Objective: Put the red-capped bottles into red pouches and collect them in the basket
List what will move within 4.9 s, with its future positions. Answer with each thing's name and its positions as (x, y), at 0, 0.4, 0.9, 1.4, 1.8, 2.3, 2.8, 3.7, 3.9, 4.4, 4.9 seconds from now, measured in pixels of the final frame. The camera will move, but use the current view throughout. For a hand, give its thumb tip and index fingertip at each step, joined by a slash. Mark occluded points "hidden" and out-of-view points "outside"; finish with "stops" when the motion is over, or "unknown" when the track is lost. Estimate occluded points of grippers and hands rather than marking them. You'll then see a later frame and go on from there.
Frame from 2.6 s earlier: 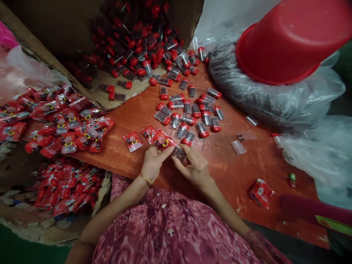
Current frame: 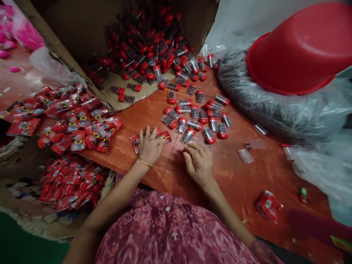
red-capped bottle: hidden hidden hidden hidden (193, 151) (193, 151) (192, 162) (176, 152) (175, 149) (171, 149) (175, 146)
red printed pouch: (164, 136) (165, 132) (170, 133) (173, 139) (168, 144) (170, 142) (175, 146) (168, 144) (168, 138) (161, 139) (170, 133)
left hand: (163, 141)/(164, 137) (162, 137)/(159, 127) (159, 135)/(157, 126) (167, 140)/(170, 139) (169, 140)/(165, 145) (170, 139)/(166, 145) (173, 141)/(169, 148) (180, 148)/(179, 151) (180, 145)/(180, 147) (175, 143)/(177, 143) (175, 144)/(176, 148)
right hand: (185, 153)/(183, 149) (168, 136)/(168, 143) (176, 135)/(176, 144) (178, 141)/(175, 144) (190, 150)/(185, 145) (193, 157)/(192, 145) (199, 160)/(189, 159) (182, 152)/(179, 150) (183, 150)/(182, 150) (177, 151)/(179, 150) (180, 148)/(182, 149)

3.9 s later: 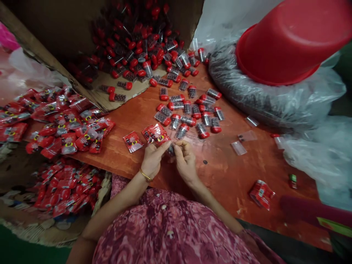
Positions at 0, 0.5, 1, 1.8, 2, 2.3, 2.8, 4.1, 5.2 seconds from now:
red-capped bottle: (168, 146) (164, 146) (168, 143) (177, 145) (181, 145) (181, 148) (177, 149) hidden hidden
red printed pouch: (158, 135) (153, 137) (162, 131) (176, 143) (180, 143) (180, 146) (177, 147) hidden hidden
red printed pouch: hidden hidden hidden hidden hidden hidden hidden (149, 137) (157, 139)
left hand: (172, 142)/(173, 143) (167, 140)/(169, 140) (167, 141)/(170, 145) (175, 151)/(177, 141) (175, 150)/(177, 141) (171, 153)/(178, 146) (175, 155)/(178, 142) (152, 139)/(148, 134) (158, 143)/(160, 144)
right hand: (176, 147)/(176, 146) (170, 148)/(173, 147) (173, 145)/(175, 145) (176, 148)/(174, 144) (177, 149)/(175, 148) (173, 154)/(173, 144) (170, 152)/(170, 152) (161, 140)/(158, 138) (164, 141)/(169, 152)

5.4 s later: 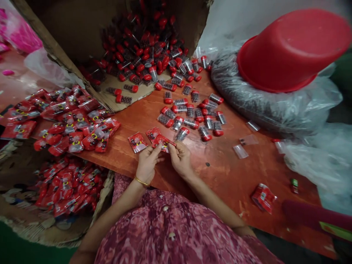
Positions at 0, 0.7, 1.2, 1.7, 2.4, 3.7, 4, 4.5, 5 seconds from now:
red-capped bottle: (182, 134) (184, 133) (187, 137) (184, 155) (182, 159) (180, 147) (177, 151) (175, 149) (170, 150)
red printed pouch: (163, 143) (165, 139) (163, 144) (167, 145) (168, 149) (170, 133) (166, 138) (165, 136) (157, 143)
left hand: (165, 144)/(163, 147) (166, 135)/(162, 142) (163, 140)/(159, 146) (166, 139)/(163, 146) (166, 141)/(166, 149) (175, 149)/(169, 151) (166, 140)/(172, 145) (172, 146)/(175, 150) (171, 143)/(174, 145)
right hand: (170, 144)/(172, 154) (180, 133)/(188, 136) (184, 140)/(191, 133) (187, 160)/(184, 159) (185, 162)/(181, 161) (181, 150)/(177, 148) (177, 155)/(173, 150) (176, 154)/(172, 150) (169, 153)/(166, 152)

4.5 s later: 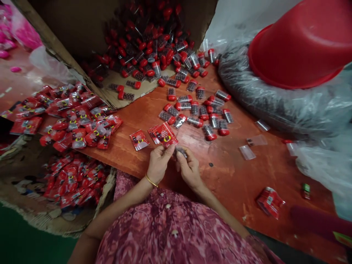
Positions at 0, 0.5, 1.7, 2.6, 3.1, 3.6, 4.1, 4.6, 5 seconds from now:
red printed pouch: (166, 135) (157, 141) (162, 136) (81, 166) hidden hidden hidden hidden hidden
red-capped bottle: (167, 117) (167, 117) (167, 117) (165, 117) (179, 130) stops
red printed pouch: hidden hidden hidden (157, 134) (157, 134) (157, 134) (160, 128) (169, 130) (160, 138)
left hand: (173, 145)/(176, 150) (172, 142)/(175, 144) (177, 136)/(179, 138) (111, 157)/(113, 159) (144, 143)/(143, 137) (157, 136)/(158, 132) (157, 129)/(156, 125) (153, 128)/(149, 118) (163, 138)/(160, 145)
right hand: (177, 154)/(174, 149) (170, 152)/(167, 151) (175, 152)/(171, 146) (162, 126)/(167, 117) (185, 135)/(180, 126) (173, 138)/(170, 135) (163, 130)/(166, 140) (173, 128)/(176, 139) (164, 140)/(166, 149)

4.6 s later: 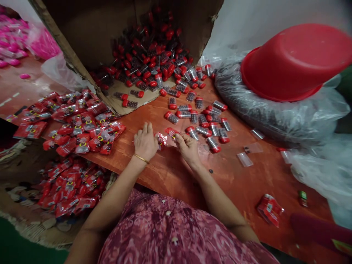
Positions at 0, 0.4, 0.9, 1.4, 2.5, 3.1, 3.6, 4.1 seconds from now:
red-capped bottle: (182, 136) (182, 136) (182, 143) (190, 149) (183, 164) (182, 155) (182, 153) (178, 152)
red printed pouch: (172, 136) (163, 144) (160, 142) (163, 143) (172, 148) (174, 142) (174, 142) (170, 142)
left hand: (156, 134)/(152, 125) (167, 144)/(163, 150) (160, 141)/(158, 145) (161, 139)/(159, 145) (175, 148)/(173, 150) (181, 150)/(180, 149) stops
right hand: (175, 134)/(179, 145) (168, 146)/(168, 155) (180, 146)/(180, 139) (190, 151)/(190, 143) (186, 162)/(183, 158) (186, 154)/(184, 151) (185, 156)/(186, 152) (182, 153)/(183, 151)

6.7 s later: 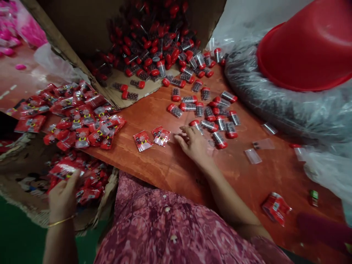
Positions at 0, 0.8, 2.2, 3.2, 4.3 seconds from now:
red-capped bottle: (196, 127) (196, 127) (195, 142) (187, 156) (184, 150)
red printed pouch: (161, 136) (164, 136) (168, 140) (177, 145) (171, 139)
left hand: (83, 171)/(82, 180) (168, 135)/(164, 141) (168, 132)/(165, 139) (174, 138)/(171, 141) (181, 143)/(173, 140)
right hand: (175, 137)/(178, 130) (175, 138)/(169, 137) (195, 147)/(192, 142) (187, 156)/(183, 158) (183, 158)/(177, 149)

